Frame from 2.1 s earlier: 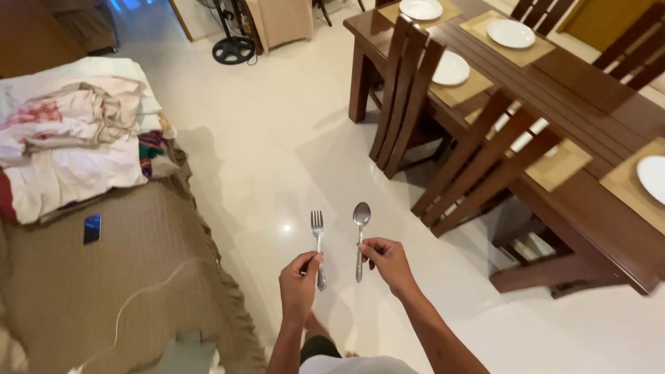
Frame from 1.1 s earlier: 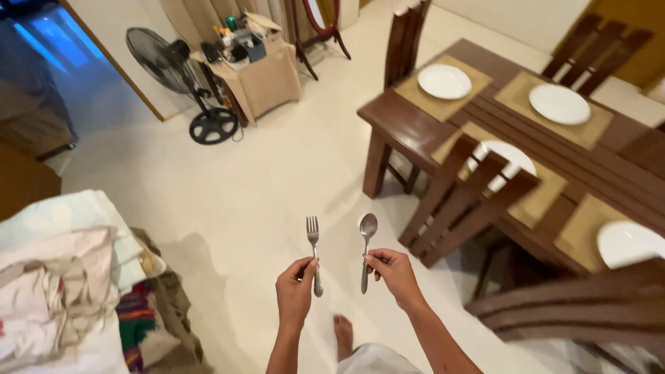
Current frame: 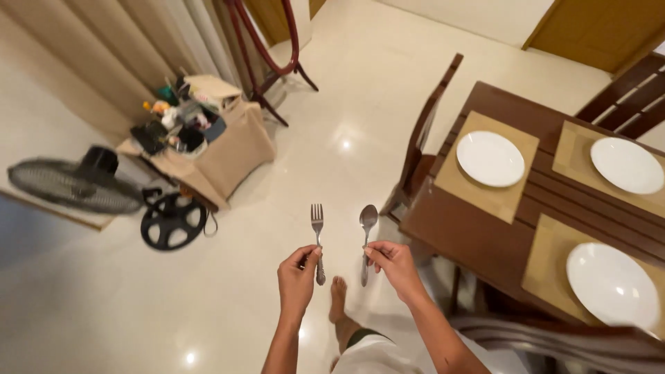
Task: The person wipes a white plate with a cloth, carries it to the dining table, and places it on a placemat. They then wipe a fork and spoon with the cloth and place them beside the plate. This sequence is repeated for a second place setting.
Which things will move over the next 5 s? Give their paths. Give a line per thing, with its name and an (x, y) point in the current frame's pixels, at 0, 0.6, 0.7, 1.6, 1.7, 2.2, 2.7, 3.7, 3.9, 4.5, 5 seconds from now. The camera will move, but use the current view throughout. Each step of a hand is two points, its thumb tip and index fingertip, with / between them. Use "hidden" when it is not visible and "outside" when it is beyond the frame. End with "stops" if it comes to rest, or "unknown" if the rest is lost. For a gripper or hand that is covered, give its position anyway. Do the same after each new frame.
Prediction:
silver fork: (318, 243) (320, 109) (331, 94) (471, 52) (485, 52) (505, 125) (505, 132) (511, 135) (515, 132) (516, 118) (516, 118)
silver spoon: (366, 243) (361, 117) (369, 106) (478, 128) (481, 139) (469, 206) (476, 204) (481, 204) stops
left hand: (317, 250)/(323, 254) (318, 110)/(321, 115) (329, 93)/(331, 99) (467, 44)/(466, 53) (482, 46)/(483, 50) (501, 119)/(501, 122) (501, 127)/(504, 128) (504, 130)/(509, 134) (508, 127)/(513, 130) (519, 115)/(544, 121) (471, 160)/(498, 179)
right hand: (366, 250)/(364, 251) (359, 113)/(356, 117) (366, 101)/(363, 104) (472, 113)/(472, 116) (478, 125)/(479, 128) (469, 196)/(472, 200) (476, 191)/(481, 198) (477, 188)/(481, 195) (480, 184)/(485, 195) (494, 129)/(503, 150) (442, 163)/(443, 192)

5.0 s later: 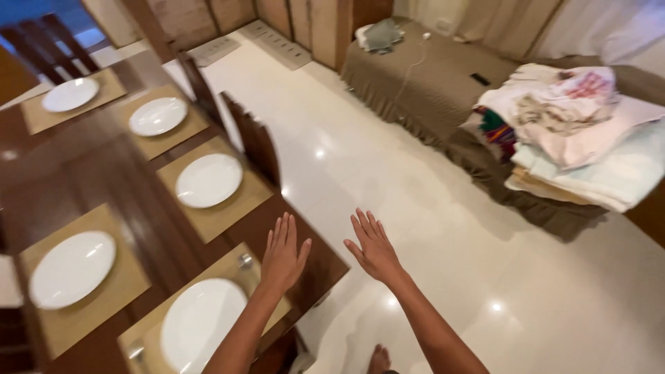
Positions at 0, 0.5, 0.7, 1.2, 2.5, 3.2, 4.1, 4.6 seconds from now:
left hand: (309, 240)/(292, 219) (380, 169)/(365, 155) (378, 139)/(364, 128) (360, 75)/(348, 65) outside outside outside outside
right hand: (344, 241)/(352, 218) (397, 175)/(402, 160) (393, 142)/(397, 129) (372, 69)/(374, 58) outside outside outside outside

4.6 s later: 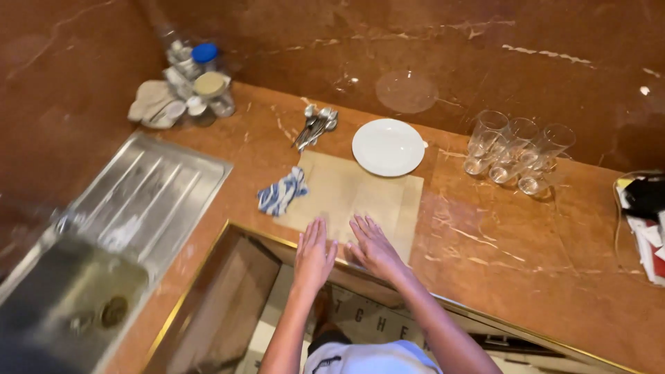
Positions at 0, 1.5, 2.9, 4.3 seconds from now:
silver spoon: hidden (327, 162) hidden (330, 142)
blue and white striped cloth: (283, 192) (283, 192) (317, 166) (332, 153)
left hand: (336, 243)/(324, 220) (318, 178)/(322, 174) (306, 145)/(315, 151) (325, 152)/(329, 143)
right hand: (347, 246)/(349, 223) (324, 169)/(316, 173) (319, 179)/(312, 189) (334, 165)/(330, 156)

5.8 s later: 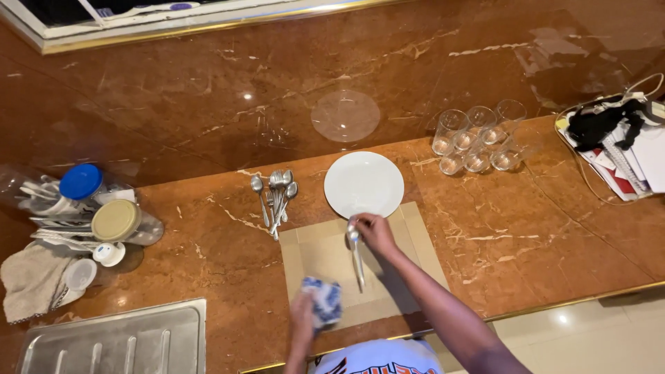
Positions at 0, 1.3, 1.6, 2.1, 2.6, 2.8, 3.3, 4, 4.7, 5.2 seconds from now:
silver fork: hidden (260, 205) (326, 254) (356, 249) (346, 248) (338, 267) hidden hidden (336, 267) (318, 243)
blue and white striped cloth: (322, 301) (273, 247) (332, 292) (298, 291) (321, 268) (318, 267) (316, 267) (323, 256) (322, 265) (334, 261)
left hand: (311, 293)/(318, 290) (265, 216)/(264, 218) (330, 264)/(327, 248) (265, 282)/(290, 272) (305, 266)/(315, 253) (320, 266)/(322, 247) (306, 258)/(310, 250) (318, 256)/(319, 245) (326, 255)/(320, 241) (320, 256)/(323, 245)
right hand: (353, 222)/(348, 222) (350, 258)/(343, 255) (323, 255)/(314, 247) (355, 247)/(346, 240) (353, 256)/(345, 239) (339, 274)/(330, 264) (337, 278)/(336, 289) (338, 274)/(334, 279) (335, 274)/(335, 279) (344, 280)/(341, 281)

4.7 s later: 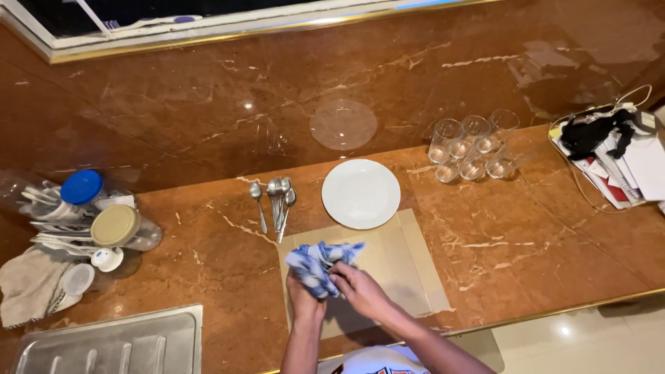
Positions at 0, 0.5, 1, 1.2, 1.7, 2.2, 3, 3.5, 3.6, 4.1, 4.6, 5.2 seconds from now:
silver fork: (332, 269) (315, 245) (328, 251) (334, 253) (332, 257) (313, 259) (325, 287) (338, 291) (336, 292) (336, 273) (379, 268) (370, 270)
blue and white striped cloth: (318, 267) (330, 263) (338, 282) (345, 292) (342, 288) (325, 267) (280, 275) (290, 278) stops
left hand: (323, 258)/(316, 244) (317, 258)/(319, 247) (326, 263)/(331, 255) (335, 277)/(341, 274) (332, 268)/(342, 266) (318, 263)/(315, 251) (260, 275)/(263, 272) (323, 289)/(308, 265) (318, 287)/(313, 267) (323, 283)/(331, 277) (364, 274)/(350, 277) (351, 277)/(352, 279)
right hand: (331, 276)/(331, 281) (340, 282)/(337, 283) (328, 255)/(322, 251) (335, 233)/(332, 236) (334, 256)/(334, 260) (342, 283)/(340, 287) (341, 303)/(338, 310) (353, 302)/(349, 311) (354, 303)/(348, 311) (351, 293)/(342, 295) (392, 283)/(389, 277) (377, 274)/(378, 275)

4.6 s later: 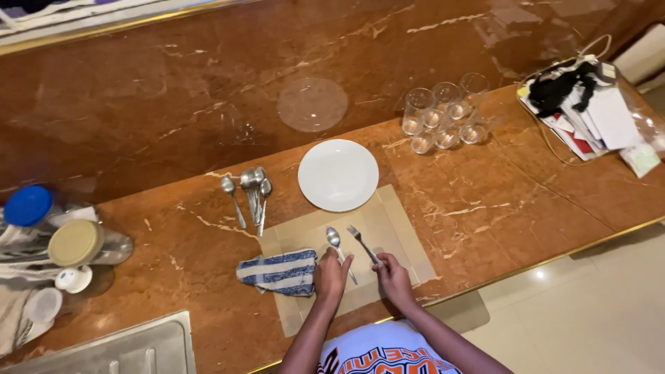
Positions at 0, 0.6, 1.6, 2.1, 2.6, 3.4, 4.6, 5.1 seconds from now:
silver spoon: (341, 253) (338, 254) (582, 295) outside outside outside outside outside
silver fork: (366, 248) (357, 251) (590, 333) outside outside outside outside outside
left hand: (351, 256)/(337, 261) (338, 261)/(339, 262) (538, 289)/(535, 289) (644, 358)/(637, 357) outside outside outside outside
right hand: (379, 262)/(376, 256) (364, 254)/(365, 255) (585, 335)/(583, 333) outside outside outside outside outside

